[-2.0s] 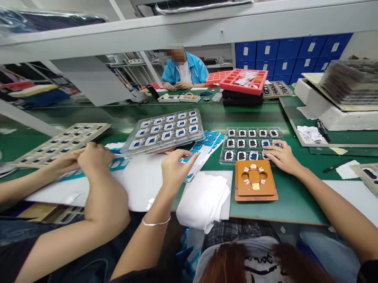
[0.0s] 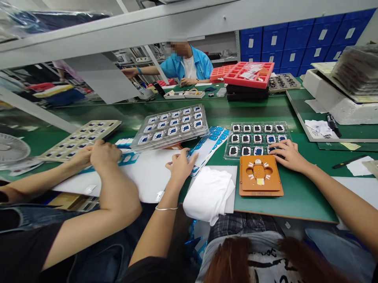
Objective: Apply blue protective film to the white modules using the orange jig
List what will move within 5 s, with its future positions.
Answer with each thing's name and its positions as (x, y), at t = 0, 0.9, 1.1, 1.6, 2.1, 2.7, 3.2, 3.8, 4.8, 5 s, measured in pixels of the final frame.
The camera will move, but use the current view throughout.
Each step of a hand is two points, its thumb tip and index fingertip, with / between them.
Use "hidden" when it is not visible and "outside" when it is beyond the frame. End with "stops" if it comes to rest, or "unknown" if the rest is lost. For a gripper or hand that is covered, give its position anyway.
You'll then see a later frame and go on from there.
white square module: (246, 151) (246, 151) (246, 151) (246, 151) (246, 151) (244, 149) (261, 156) (264, 159) stops
left hand: (196, 153)/(192, 151) (252, 165)/(253, 160) (256, 167)/(257, 167) (253, 170)/(259, 175) (239, 150)/(240, 150) (241, 155)/(245, 155) (263, 166)/(262, 165) (264, 171)/(266, 166) (264, 169)/(259, 158) (264, 171)/(258, 153)
right hand: (274, 154)/(269, 156) (272, 155)/(267, 155) (273, 155)/(266, 154) (272, 155)/(266, 154) (273, 155)/(267, 154) (273, 156)/(266, 152) (265, 164)/(262, 160) (265, 170)/(263, 157) (264, 165)/(262, 160) (266, 164)/(264, 158)

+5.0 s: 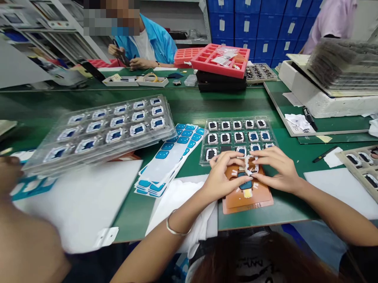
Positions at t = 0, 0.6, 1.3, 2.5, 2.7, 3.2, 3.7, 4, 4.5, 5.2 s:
white square module: (251, 166) (252, 172) (252, 169) (242, 179) (242, 180) (242, 181) (245, 181) (250, 178) (246, 176) (239, 176)
blue protective film piece: (245, 183) (245, 183) (245, 183) (245, 183) (245, 183) (245, 183) (249, 178) (251, 175) (249, 172) (244, 172)
left hand: (252, 179)/(243, 158) (237, 164)/(235, 169) (244, 175)/(239, 171) (250, 195)/(244, 170) (249, 195)/(244, 170) (248, 196)/(244, 171) (251, 197)/(254, 166) (252, 194)/(254, 160) (251, 184)/(247, 167) (248, 183)/(237, 170)
right hand: (254, 172)/(252, 165) (258, 179)/(255, 170) (258, 178)/(255, 168) (250, 189)/(248, 180) (251, 189)/(246, 178) (251, 189)/(247, 180) (252, 187)/(249, 172) (254, 186)/(253, 165) (256, 180)/(250, 164) (255, 181)/(246, 172)

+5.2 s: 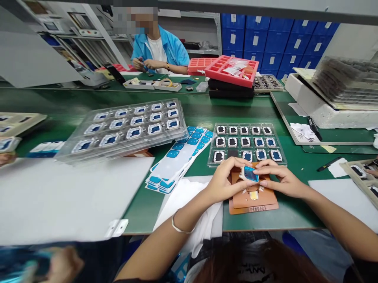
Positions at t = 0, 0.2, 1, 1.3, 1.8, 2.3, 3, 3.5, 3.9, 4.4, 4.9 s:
white square module: (250, 175) (248, 174) (249, 176) (250, 177) (239, 161) (234, 155) stops
left hand: (255, 184)/(245, 171) (253, 184)/(243, 171) (255, 190)/(246, 173) (254, 190)/(245, 173) (243, 164)/(237, 154) (236, 153)/(234, 151) (199, 143)/(191, 136) (198, 144)/(191, 139) (200, 145)/(196, 141) (202, 145)/(199, 143) (198, 146)/(198, 147)

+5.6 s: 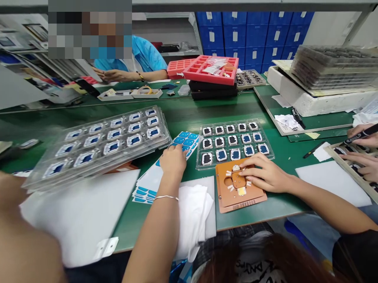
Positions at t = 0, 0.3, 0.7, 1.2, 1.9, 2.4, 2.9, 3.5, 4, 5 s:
white square module: (207, 159) (207, 159) (207, 159) (207, 159) (207, 159) (207, 159) (207, 159) (207, 159) (207, 159) (229, 160)
blue protective film piece: hidden hidden hidden hidden hidden hidden (216, 161) (236, 180) stops
left hand: (185, 151)/(182, 146) (183, 149)/(182, 146) (187, 150)/(183, 146) (186, 151)/(188, 147) (191, 151)/(182, 150) (191, 152)/(184, 150) (220, 162)/(221, 158) (239, 190)/(243, 184) (234, 185)/(237, 181) (229, 172)/(234, 167)

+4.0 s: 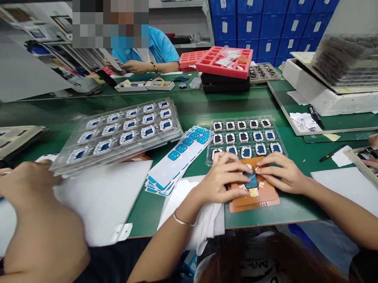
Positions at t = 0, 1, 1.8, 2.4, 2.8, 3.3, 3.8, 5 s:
white square module: (217, 153) (243, 159) (255, 176) (260, 172) (262, 174) (252, 177) (251, 177) (221, 151)
left hand: (247, 185)/(249, 180) (243, 171)/(247, 165) (258, 190)/(266, 175) (255, 195)/(254, 184) (253, 195)/(250, 185) (253, 194)/(246, 169) (254, 194)/(248, 169) (219, 152)/(225, 152)
right hand: (265, 174)/(257, 174) (262, 173)/(255, 171) (260, 181)/(253, 180) (263, 170)/(257, 168) (268, 181)/(264, 173) (259, 185)/(257, 177) (257, 186)/(255, 180) (261, 177)/(255, 172)

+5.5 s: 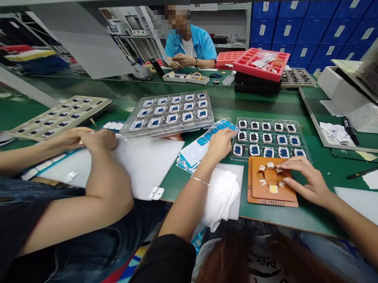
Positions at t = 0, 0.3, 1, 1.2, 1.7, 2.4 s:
backing sheet with blue films: (204, 145) (204, 145) (205, 144) (205, 144) (243, 132) (265, 153)
left hand: (227, 139)/(235, 135) (225, 137)/(219, 130) (223, 134)/(219, 128) (221, 135)/(219, 125) (237, 137)/(245, 133) (270, 170)/(271, 173)
right hand: (284, 178)/(280, 169) (283, 180)/(278, 171) (282, 180)/(277, 172) (283, 181)/(276, 172) (290, 167)/(286, 155) (281, 173)/(279, 160)

